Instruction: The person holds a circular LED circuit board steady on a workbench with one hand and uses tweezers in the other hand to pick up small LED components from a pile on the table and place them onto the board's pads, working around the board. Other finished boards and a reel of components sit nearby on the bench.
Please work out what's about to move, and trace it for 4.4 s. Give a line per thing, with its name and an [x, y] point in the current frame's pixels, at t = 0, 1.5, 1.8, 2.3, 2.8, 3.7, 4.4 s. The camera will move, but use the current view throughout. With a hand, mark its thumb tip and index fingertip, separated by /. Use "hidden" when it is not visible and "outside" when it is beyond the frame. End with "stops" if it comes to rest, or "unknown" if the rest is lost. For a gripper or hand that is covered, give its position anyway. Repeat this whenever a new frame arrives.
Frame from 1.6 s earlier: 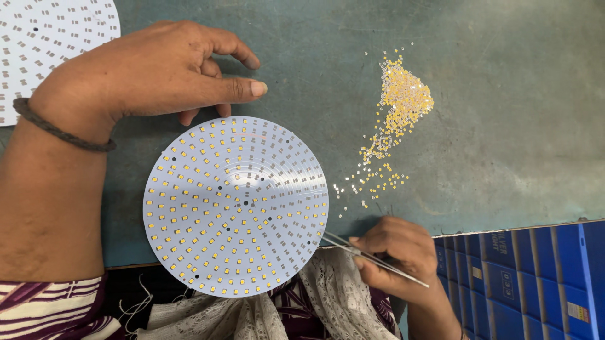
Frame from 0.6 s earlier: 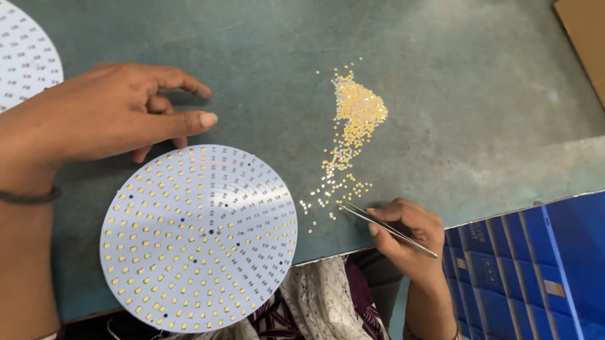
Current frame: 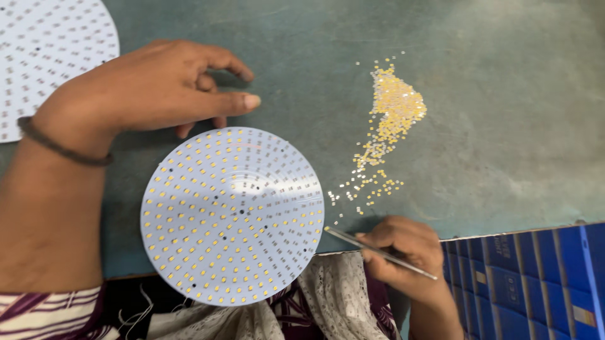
metal tweezers: [382, 253] [363, 254] [358, 258] [404, 229] [397, 229] [353, 256] [391, 222]
left hand: [254, 107]/[243, 84] [254, 106]/[247, 84] [260, 105]/[248, 81] [253, 113]/[234, 91] [254, 115]/[234, 91] [262, 106]/[246, 79] [254, 110]/[242, 86]
right hand: [362, 249]/[371, 243] [343, 247]/[354, 241] [335, 253]/[346, 246] [385, 218]/[393, 213] [380, 223]/[386, 215] [331, 252]/[343, 245] [371, 213]/[376, 207]

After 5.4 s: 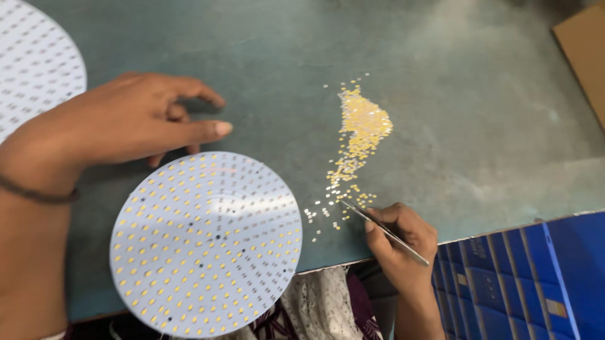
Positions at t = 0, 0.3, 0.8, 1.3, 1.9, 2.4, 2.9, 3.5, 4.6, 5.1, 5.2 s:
metal tweezers: [386, 232] [375, 237] [378, 240] [353, 271] [304, 287] [380, 262] [382, 258] [380, 259] [301, 293] [309, 280] [309, 278]
left hand: [230, 133]/[214, 111] [227, 134]/[206, 114] [230, 135]/[207, 115] [232, 128]/[219, 106] [234, 124]/[221, 95] [222, 128]/[207, 106] [213, 127]/[202, 105] [222, 125]/[213, 102] [239, 117]/[226, 87] stops
right hand: [366, 220]/[372, 218] [359, 226]/[366, 224] [359, 230]/[368, 228] [330, 253]/[342, 253] [287, 278]/[298, 269] [362, 249]/[375, 250] [363, 246]/[373, 245] [361, 245]/[372, 248] [281, 278]/[295, 272] [287, 269]/[301, 265] [288, 268]/[301, 264]

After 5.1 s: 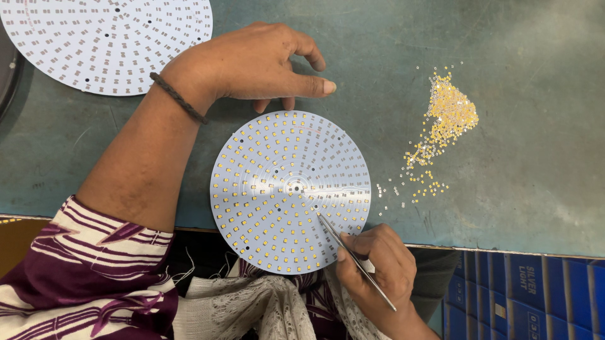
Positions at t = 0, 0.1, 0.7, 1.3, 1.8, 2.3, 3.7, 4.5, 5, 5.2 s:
metal tweezers: [357, 263] [359, 261] [438, 248] [426, 251] [411, 259] [369, 269] [379, 269] [434, 248] [397, 270] [387, 272]
left hand: [324, 93]/[312, 66] [324, 93]/[311, 65] [308, 103]/[292, 79] [294, 102]/[281, 77] [310, 96]/[299, 74] [317, 96]/[304, 70] [311, 98]/[302, 76] [294, 107]/[281, 82] [303, 100]/[296, 77] [306, 99]/[299, 76]
right hand: [338, 247]/[352, 246] [339, 247]/[353, 246] [424, 228]/[430, 230] [411, 234]/[424, 239] [392, 240]/[403, 241] [350, 256]/[363, 252] [357, 259]/[373, 258] [419, 232]/[430, 237] [377, 257]/[391, 257] [364, 262]/[379, 260]

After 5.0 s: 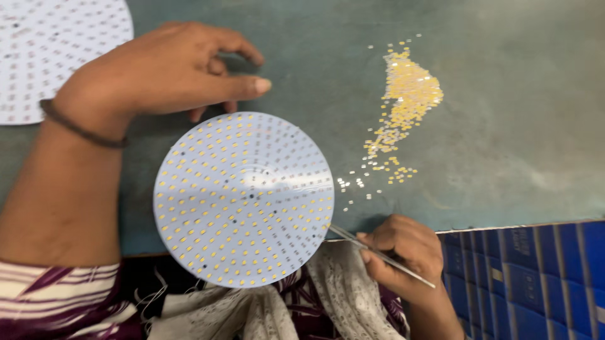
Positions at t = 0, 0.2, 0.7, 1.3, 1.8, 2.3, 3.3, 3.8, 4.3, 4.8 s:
metal tweezers: [382, 256] [372, 260] [416, 232] [417, 226] [416, 234] [372, 270] [417, 229] [373, 269] [362, 277] [410, 215]
left hand: [259, 93]/[253, 69] [262, 92]/[256, 67] [251, 98]/[239, 74] [248, 99]/[235, 73] [256, 96]/[244, 72] [259, 94]/[251, 67] [247, 101]/[237, 74] [262, 90]/[254, 66] [267, 91]/[254, 68] [250, 100]/[238, 76]
right hand: [360, 245]/[375, 243] [347, 252]/[362, 248] [394, 220]/[405, 219] [401, 216]/[414, 217] [394, 223]/[403, 219] [349, 260]/[363, 257] [402, 213]/[413, 217] [353, 251]/[367, 250] [345, 262]/[356, 256] [397, 203]/[406, 199]

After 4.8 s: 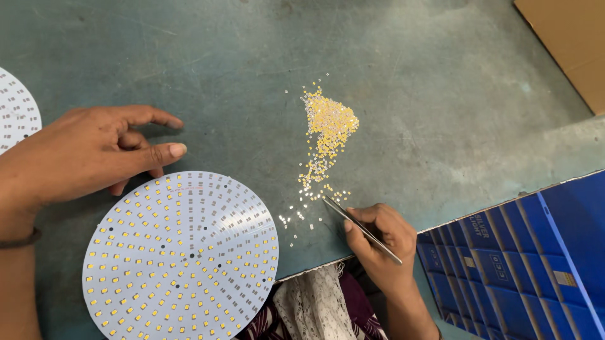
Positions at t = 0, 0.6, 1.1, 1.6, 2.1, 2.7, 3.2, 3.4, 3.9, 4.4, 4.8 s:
metal tweezers: [362, 229] [330, 309] [379, 234] [355, 228] [356, 223] [343, 281] [301, 297] [302, 297] [359, 229] stops
left hand: [185, 155]/[172, 132] [192, 143]/[184, 121] [194, 146]/[182, 125] [195, 149]/[177, 130] [197, 148]/[179, 128] [196, 143]/[187, 120] [205, 138]/[192, 109] [205, 138]/[190, 110] [198, 149]/[180, 129] [194, 152]/[177, 130] [198, 148]/[182, 129]
right hand: [349, 221]/[355, 215] [311, 299]/[319, 294] [359, 224]/[365, 220] [339, 220]/[347, 215] [338, 218]/[344, 208] [323, 268]/[332, 266] [283, 289]/[289, 279] [284, 288]/[293, 281] [346, 218]/[353, 214] stops

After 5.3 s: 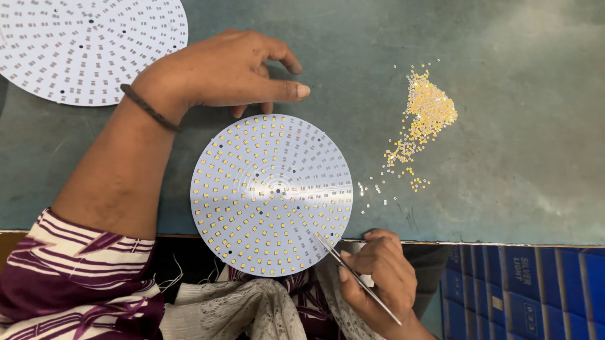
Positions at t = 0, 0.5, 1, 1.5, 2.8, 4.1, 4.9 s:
metal tweezers: [359, 280] [363, 279] [415, 282] [417, 184] [439, 188] [426, 234] [425, 247]
round white circuit board with yellow LEDs: [271, 195] [271, 195] [271, 195] [271, 195] [274, 152] [274, 172] [274, 172]
left hand: [299, 98]/[288, 72] [303, 98]/[290, 70] [305, 87]/[292, 67] [283, 14]/outside [276, 50]/[258, 33] [263, 67]/[261, 56] [263, 85]/[254, 73]
right hand: [341, 266]/[350, 261] [343, 263]/[353, 259] [412, 275]/[399, 267] [422, 176]/[417, 191] [442, 185]/[412, 178] [422, 237]/[419, 218] [409, 236]/[416, 234]

